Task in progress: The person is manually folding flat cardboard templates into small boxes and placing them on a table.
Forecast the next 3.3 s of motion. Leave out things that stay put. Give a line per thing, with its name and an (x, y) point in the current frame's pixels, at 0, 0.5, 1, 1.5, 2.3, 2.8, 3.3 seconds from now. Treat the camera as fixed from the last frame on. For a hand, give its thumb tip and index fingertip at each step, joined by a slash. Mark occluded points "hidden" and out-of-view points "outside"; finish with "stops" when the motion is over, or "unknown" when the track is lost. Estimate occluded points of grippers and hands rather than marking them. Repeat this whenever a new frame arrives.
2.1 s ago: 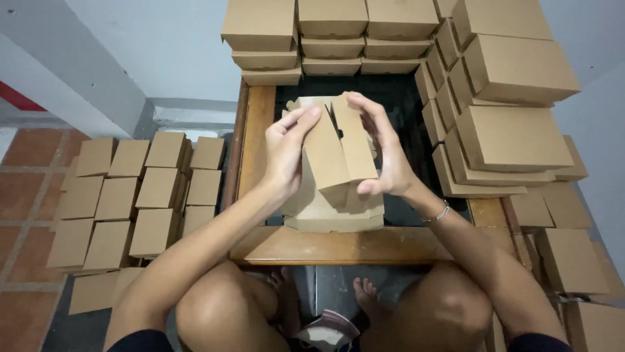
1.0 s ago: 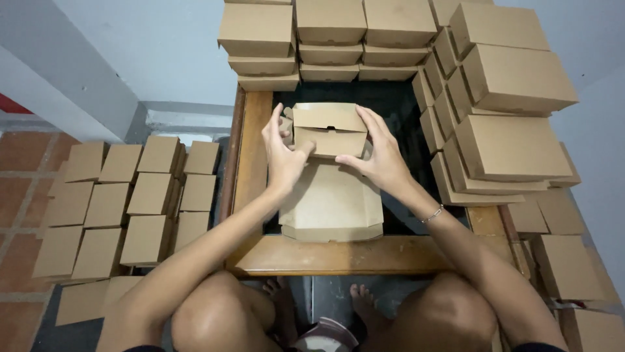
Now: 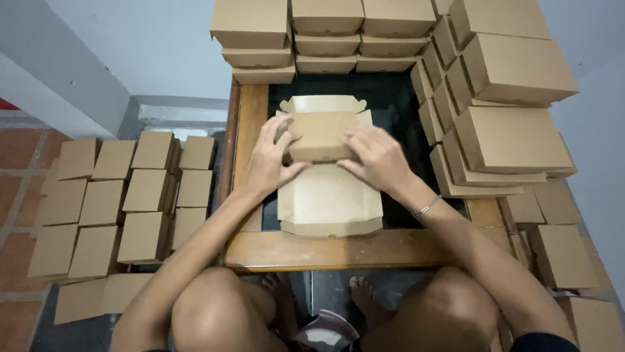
folded brown cardboard box: (321, 136) (322, 138) (354, 114) (558, 120) stops
die-cut cardboard box template: (328, 178) (328, 178) (328, 178) (328, 178) (328, 178) (348, 139) (343, 151)
left hand: (309, 166)/(299, 137) (314, 168)/(305, 121) (343, 151)/(319, 95) (554, 166)/(513, 94) (501, 160)/(464, 79) (342, 87)/(342, 66) (324, 87)/(324, 79)
right hand: (336, 160)/(340, 140) (340, 165)/(332, 134) (390, 145)/(384, 120) (609, 157)/outside (560, 180)/(624, 158) (369, 100)/(378, 72) (352, 100)/(360, 76)

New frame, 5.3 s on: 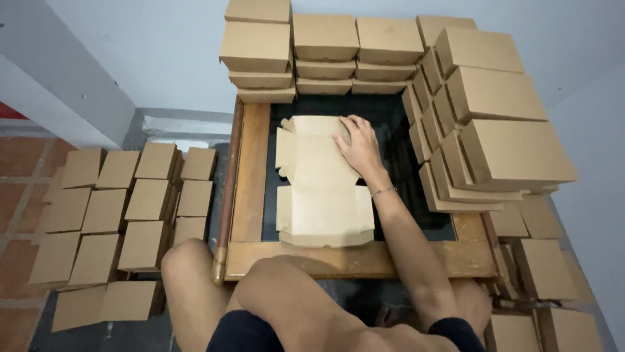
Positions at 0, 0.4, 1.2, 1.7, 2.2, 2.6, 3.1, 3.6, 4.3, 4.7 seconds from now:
die-cut cardboard box template: (323, 182) (321, 179) (314, 182) (318, 184) (318, 185) (314, 185) (314, 187) stops
left hand: (254, 20)/(251, 52) (181, 89)/(181, 124) unknown
right hand: (335, 136)/(340, 120) (333, 134)/(338, 118) (327, 137)/(334, 117) (329, 138)/(336, 114) (340, 130)/(336, 127) (339, 131)/(336, 125) (340, 133)/(336, 132) (332, 137)/(333, 138) (329, 139)/(326, 140) (327, 153)/(328, 150)

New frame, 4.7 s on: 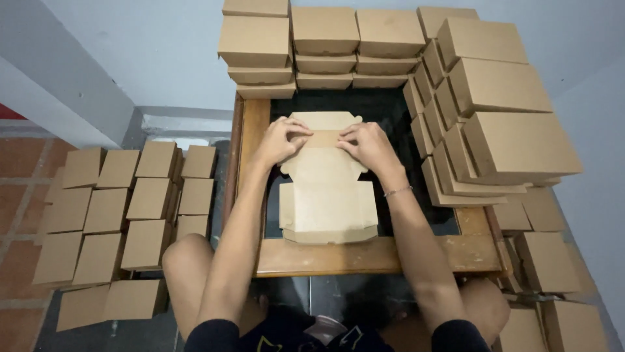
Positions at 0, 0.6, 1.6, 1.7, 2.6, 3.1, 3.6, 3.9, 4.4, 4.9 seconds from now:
die-cut cardboard box template: (327, 182) (325, 183) (326, 185) (326, 185) (326, 184) (327, 182) (324, 158) (324, 133) (263, 121) (329, 146)
left hand: (306, 141)/(312, 134) (301, 132)/(306, 130) (299, 131)/(304, 128) (299, 131)/(304, 128) (304, 137)/(305, 130) (309, 147)/(305, 129) (309, 130)/(299, 108) (307, 137)/(297, 132) (247, 89)/(258, 95) (304, 122)/(300, 122)
right hand: (336, 144)/(337, 142) (312, 150)/(303, 137) (324, 150)/(321, 136) (312, 155)/(308, 135) (314, 158)/(309, 140) (338, 145)/(341, 126) (341, 126)/(347, 124) (375, 107)/(366, 101) (325, 166)/(325, 139) (372, 108)/(365, 119)

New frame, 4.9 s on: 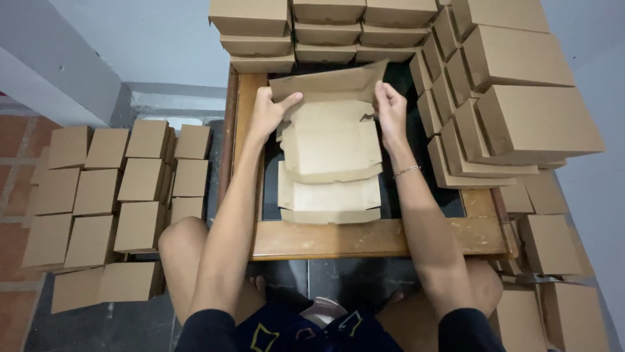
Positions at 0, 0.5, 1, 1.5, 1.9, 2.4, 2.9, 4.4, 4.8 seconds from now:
die-cut cardboard box template: (330, 122) (325, 129) (326, 133) (327, 135) (328, 137) (328, 137) (327, 140) (323, 147) (328, 141)
left hand: (303, 96)/(298, 96) (293, 110)/(307, 92) (297, 106)/(297, 103) (303, 109)/(309, 95) (294, 120)/(306, 106) (292, 96)/(309, 97) (301, 125)/(310, 109) (297, 113)/(312, 98) (300, 109)/(308, 96)
right hand: (376, 80)/(369, 93) (354, 98)/(360, 93) (357, 97)/(359, 91) (364, 104)/(359, 97) (356, 118)/(351, 110) (357, 123)/(349, 110) (352, 132)/(346, 118) (309, 129)/(295, 112) (339, 133)/(336, 119)

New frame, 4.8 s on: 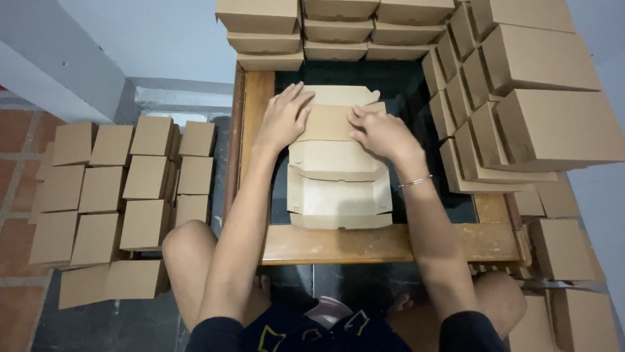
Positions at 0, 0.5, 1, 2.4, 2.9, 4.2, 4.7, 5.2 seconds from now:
die-cut cardboard box template: (337, 143) (339, 142) (343, 145) (345, 142) (348, 141) (337, 117) (350, 127) (353, 127)
left hand: (309, 109)/(317, 96) (307, 108)/(317, 100) (349, 135)/(349, 123) (339, 147)/(332, 112) (341, 126)/(334, 107) (307, 84)/(307, 80) (336, 137)/(337, 90) (321, 119)/(337, 99)
right hand: (349, 135)/(345, 120) (336, 138)/(331, 113) (355, 138)/(356, 112) (367, 126)/(374, 108) (375, 118)/(374, 108) (378, 117)/(386, 108) (341, 152)/(348, 123) (343, 143)/(360, 133)

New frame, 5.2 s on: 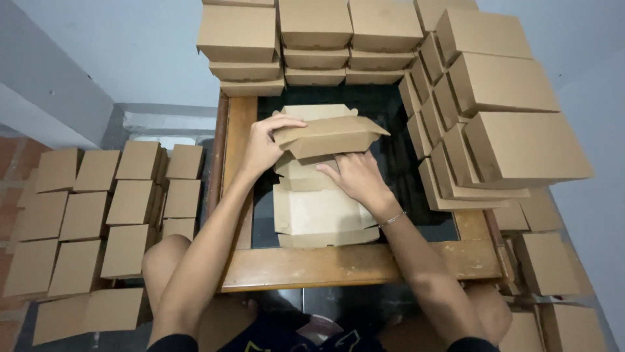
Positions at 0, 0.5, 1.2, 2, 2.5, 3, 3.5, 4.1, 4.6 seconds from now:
die-cut cardboard box template: (324, 149) (323, 145) (324, 150) (314, 162) stops
left hand: (293, 142)/(306, 123) (309, 162)/(306, 120) (294, 159)/(302, 142) (292, 141)/(292, 128) (298, 149)/(303, 124) (290, 148)/(284, 128) (295, 143)/(282, 131) (295, 140)/(292, 131) (338, 182)/(334, 173)
right hand: (315, 164)/(333, 154) (316, 162)/(334, 155) (308, 186)/(315, 177) (318, 169)/(318, 142) (332, 151)/(341, 124) (342, 143)/(351, 130) (344, 143)/(347, 136) (339, 142)/(341, 135) (347, 149)/(334, 145)

